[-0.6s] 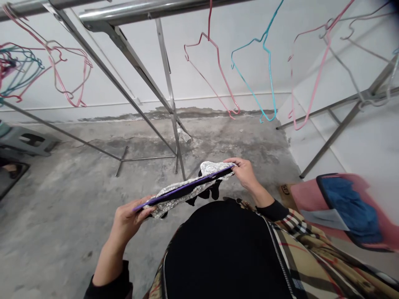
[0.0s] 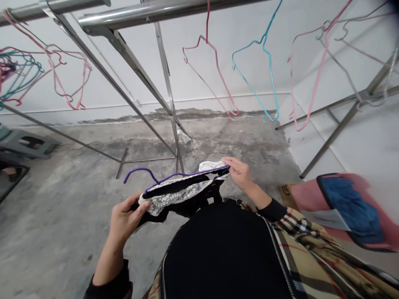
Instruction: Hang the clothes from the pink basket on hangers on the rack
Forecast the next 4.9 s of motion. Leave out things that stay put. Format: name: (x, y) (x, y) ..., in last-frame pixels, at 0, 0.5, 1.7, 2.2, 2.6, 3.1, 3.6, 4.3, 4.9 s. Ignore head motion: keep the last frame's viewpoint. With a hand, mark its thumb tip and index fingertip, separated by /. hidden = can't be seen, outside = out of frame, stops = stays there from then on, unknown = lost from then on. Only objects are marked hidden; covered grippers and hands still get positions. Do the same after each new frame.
black top with white lace collar: (182, 198) (199, 191) (184, 193) (188, 185) (194, 185) (213, 181) (214, 178) (205, 185) (203, 189)
purple hanger: (175, 177) (190, 195) (181, 178) (183, 175) (189, 173) (216, 163) (223, 158) (201, 176) (199, 178)
left hand: (149, 200)/(146, 196) (169, 210)/(174, 206) (162, 191)/(162, 189) (164, 180)/(165, 177) (174, 175)/(176, 172) (162, 176)/(163, 173) (138, 171)/(138, 168) (177, 179)/(179, 176) (174, 184)/(179, 179)
right hand: (232, 167)/(220, 162) (236, 167)/(223, 163) (224, 180)/(217, 178) (221, 170)/(217, 168) (216, 171)/(214, 174) (238, 163)/(236, 166) (248, 161)/(243, 163) (241, 168)/(233, 173) (240, 165)/(248, 175)

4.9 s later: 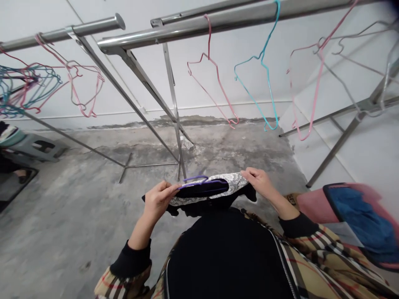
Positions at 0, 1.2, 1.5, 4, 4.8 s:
black top with white lace collar: (204, 196) (201, 142) (190, 138) (191, 125) (191, 125)
purple hanger: (201, 184) (183, 58) (177, 68) hidden hidden
blue ruffled garment: (365, 220) (365, 220) (365, 220) hidden (369, 172)
left hand: (176, 190)/(180, 185) (182, 198)/(182, 191) (185, 201)/(185, 195) (331, 189)/(320, 189) (322, 145)/(313, 145)
right hand: (241, 173)/(249, 183) (196, 112)/(197, 103) (180, 128)/(180, 114) unknown

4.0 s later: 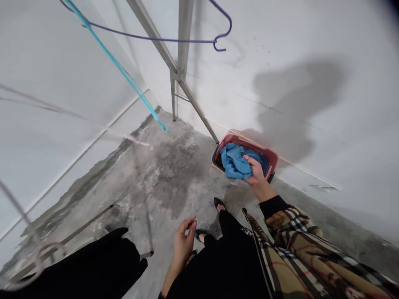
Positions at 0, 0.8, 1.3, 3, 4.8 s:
blue ruffled garment: hidden (166, 279) (177, 253) outside hidden
left hand: (196, 221)/(196, 217) (96, 294)/(107, 271) outside/(103, 272) unknown

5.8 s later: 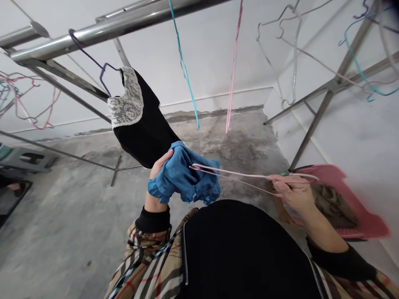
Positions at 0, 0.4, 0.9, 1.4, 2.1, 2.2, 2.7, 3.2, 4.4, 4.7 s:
blue ruffled garment: (185, 176) (202, 177) (212, 162) (230, 165) (226, 180) (226, 180) (216, 183) (215, 176) (223, 181) (233, 181)
pink hanger: (232, 178) (239, 177) (257, 171) (262, 171) (263, 172) (248, 173) (260, 175) (224, 161) (228, 165) (225, 163)
left hand: (174, 152)/(183, 153) (199, 153)/(204, 155) (244, 183)/(250, 174) (236, 177)/(238, 165) (208, 168)/(212, 167) (206, 169)/(211, 167) (203, 172)/(208, 171) (186, 168)/(186, 174) (193, 173)/(191, 181) (198, 169)/(195, 176)

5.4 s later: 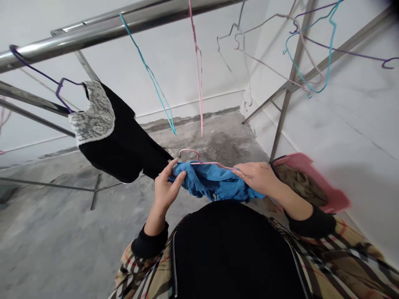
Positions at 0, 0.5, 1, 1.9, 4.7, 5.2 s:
blue ruffled garment: (213, 183) (215, 182) (206, 182) (186, 183) (162, 138) (162, 138)
pink hanger: (203, 166) (212, 164) (198, 159) (147, 152) hidden hidden
khaki garment: (302, 184) (302, 184) (302, 184) (302, 184) (315, 160) (367, 145)
left hand: (179, 172)/(175, 161) (161, 165)/(166, 170) (168, 168)/(169, 167) (151, 152)/(160, 157) (251, 177)/(248, 177) (310, 165)/(311, 164)
right hand: (234, 171)/(234, 172) (243, 167)/(240, 168) (224, 166)/(222, 170) (232, 168)/(227, 166) (334, 165)/(327, 165) (367, 159)/(350, 163)

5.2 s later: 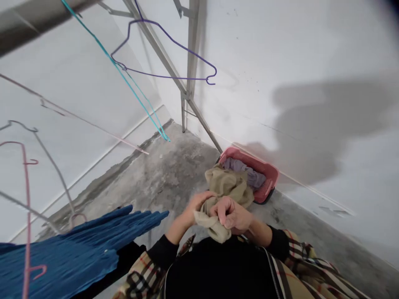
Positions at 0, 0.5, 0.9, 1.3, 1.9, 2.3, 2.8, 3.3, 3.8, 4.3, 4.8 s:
khaki garment: (223, 198) outside outside outside hidden hidden hidden outside outside outside outside
turquoise hanger: outside outside outside outside outside outside outside outside outside (119, 296) outside

